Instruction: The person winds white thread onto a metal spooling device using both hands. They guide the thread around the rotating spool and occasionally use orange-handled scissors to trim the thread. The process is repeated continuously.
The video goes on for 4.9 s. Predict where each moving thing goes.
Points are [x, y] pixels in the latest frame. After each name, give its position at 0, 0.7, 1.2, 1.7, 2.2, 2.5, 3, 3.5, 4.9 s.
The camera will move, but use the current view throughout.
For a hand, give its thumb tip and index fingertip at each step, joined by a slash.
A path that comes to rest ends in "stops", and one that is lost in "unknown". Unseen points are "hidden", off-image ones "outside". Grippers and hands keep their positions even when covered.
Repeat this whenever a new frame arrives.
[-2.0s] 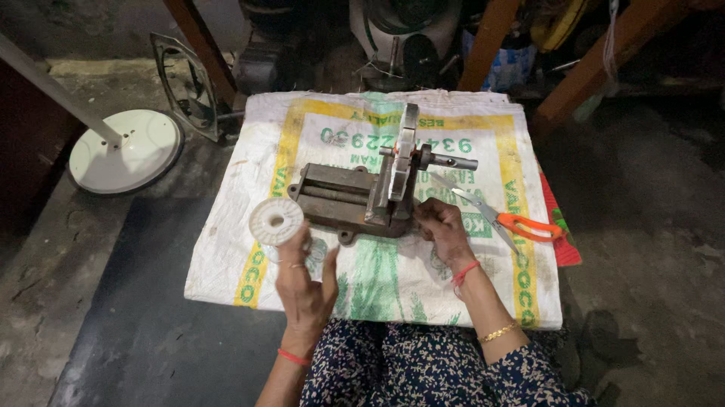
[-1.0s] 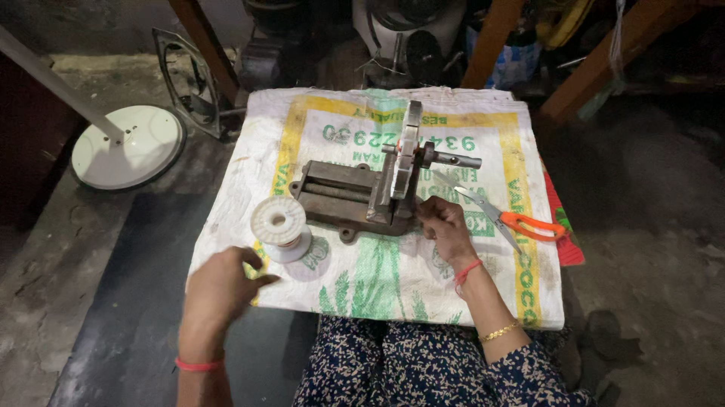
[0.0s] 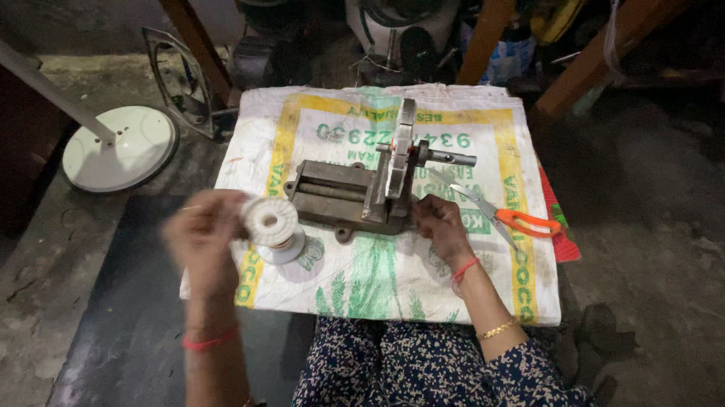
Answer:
white plastic spool: [274, 228] [274, 259] stops
left hand: [241, 202]/[243, 201] [206, 175]/[211, 180] [292, 95]/[296, 105] [425, 371]/[425, 369] [341, 363]/[363, 342] [346, 310]/[350, 300] [400, 404]/[427, 384] [437, 225]/[441, 222] [427, 255]/[417, 221]
right hand: [417, 214]/[422, 217] [417, 208]/[420, 216] [418, 213]/[422, 217] [419, 209]/[423, 215] [420, 209]/[424, 217] [436, 211]/[434, 214] [498, 219]/[497, 222] [486, 241]/[489, 247] [417, 180]/[412, 174]

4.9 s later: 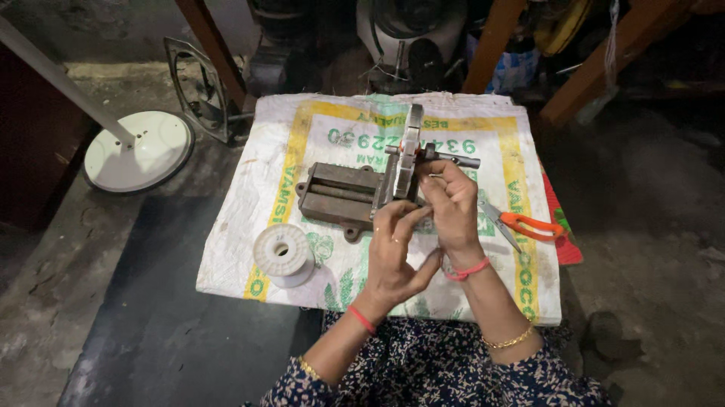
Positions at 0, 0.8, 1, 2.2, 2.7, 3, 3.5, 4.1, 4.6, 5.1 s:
left hand: [433, 251]/[424, 217] [412, 175]/[399, 153] [413, 177]/[398, 153] [415, 176]/[397, 157] [416, 177]/[398, 157] [412, 177]/[396, 156] [413, 176]/[395, 156] [414, 178]/[398, 159] [414, 179]/[397, 159] [432, 209]/[428, 175]
right hand: [424, 178]/[419, 173] [430, 181]/[423, 157] [427, 186]/[421, 159] [426, 194]/[420, 167] [425, 199]/[421, 177] [425, 206]/[421, 193] [419, 205]/[419, 195] [418, 207]/[419, 199] [417, 203]/[418, 201] [433, 237]/[426, 231]

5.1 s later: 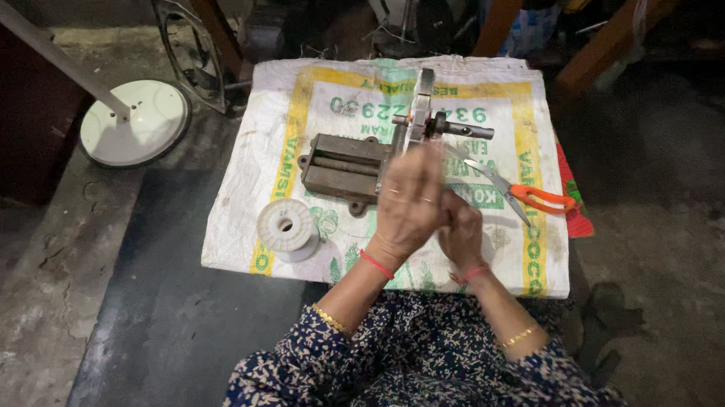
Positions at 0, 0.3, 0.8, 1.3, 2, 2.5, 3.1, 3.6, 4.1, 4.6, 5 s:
left hand: [441, 178]/[438, 140] [439, 203]/[441, 178] [441, 191]/[443, 183] [436, 185]/[439, 185] [438, 191]/[443, 187] [390, 157]/[395, 162] [390, 164]/[396, 165] [386, 156]/[388, 164] [387, 156]/[390, 161] [377, 131]/[378, 137] [365, 117]/[368, 126]
right hand: [440, 206]/[432, 200] [459, 210]/[450, 199] [463, 193]/[460, 185] [440, 165]/[426, 148] [429, 160]/[428, 145] [431, 151]/[430, 138] [433, 144]/[431, 134] [433, 141]/[431, 132] [431, 141]/[432, 135] [435, 142]/[433, 132] [429, 158]/[425, 140]

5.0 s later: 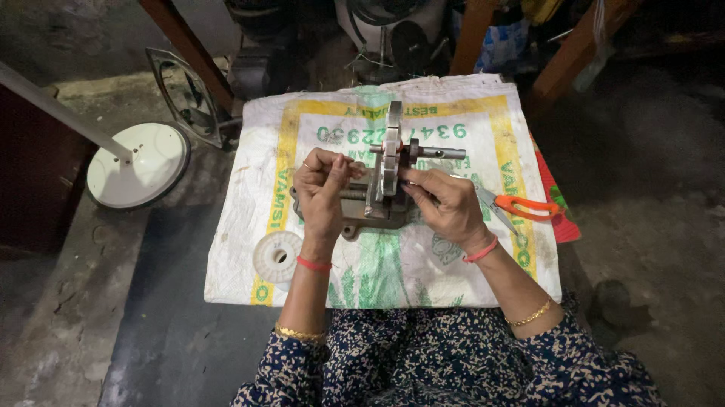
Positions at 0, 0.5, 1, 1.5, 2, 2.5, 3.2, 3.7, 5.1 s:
left hand: [340, 157]/[345, 164] [341, 133]/[341, 141] [359, 145]/[359, 150] [381, 151]/[378, 149] [377, 152]/[372, 139] [376, 152]/[367, 136] [368, 159]/[360, 146] [414, 213]/[416, 187] [381, 187]/[376, 187]
right hand: [405, 188]/[398, 173] [422, 181]/[411, 179] [437, 171]/[423, 191] [493, 137]/[474, 153] [420, 171]/[432, 177] [420, 184]/[437, 202] [416, 198]/[425, 218] [433, 211]/[431, 222] [407, 185]/[405, 175]

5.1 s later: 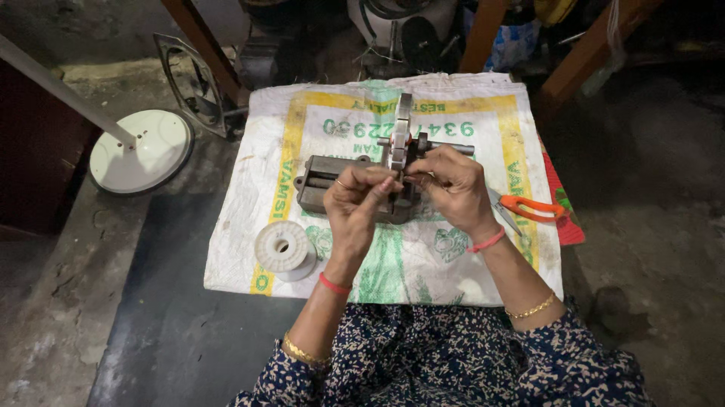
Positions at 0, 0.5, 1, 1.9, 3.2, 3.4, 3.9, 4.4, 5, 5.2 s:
left hand: [387, 182]/[382, 181] [367, 160]/[362, 164] [381, 148]/[372, 152] [379, 146]/[369, 145] [382, 147]/[379, 140] [381, 151]/[380, 142] [408, 153]/[389, 146] [407, 156]/[387, 149] [411, 150]/[389, 146] [409, 146]/[390, 144]
right hand: [413, 181]/[412, 171] [409, 178]/[410, 170] [409, 177]/[409, 169] [447, 190]/[444, 197] [446, 194]/[444, 194] [434, 198]/[433, 205] [423, 200]/[424, 204] [422, 207]/[420, 207] [419, 201]/[418, 206] [421, 200]/[420, 206]

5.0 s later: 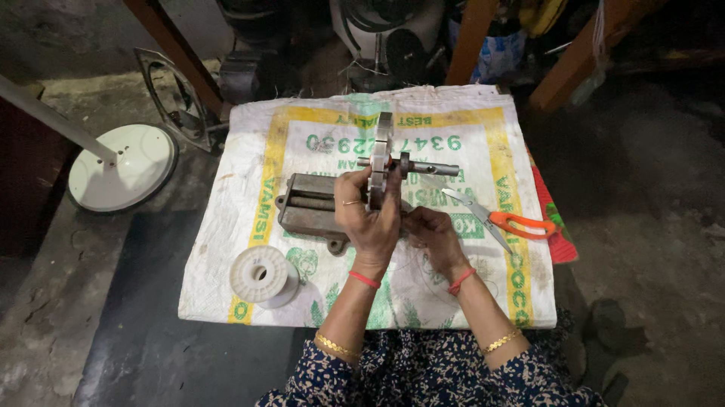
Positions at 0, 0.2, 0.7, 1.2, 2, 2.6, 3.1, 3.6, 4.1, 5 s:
left hand: [395, 173]/[372, 170] [393, 170]/[372, 169] [394, 172]/[375, 173] [394, 171]/[377, 176] [403, 176]/[374, 167] [405, 183]/[374, 164] [396, 181]/[376, 167] [394, 185]/[376, 163] stops
right hand: [408, 221]/[407, 226] [409, 221]/[408, 227] [410, 220]/[407, 225] [454, 199]/[458, 189] [413, 187]/[422, 205] [461, 169]/[446, 174] [436, 145]/[438, 158] [400, 171]/[412, 172] [399, 172]/[416, 176] [407, 178]/[407, 179]

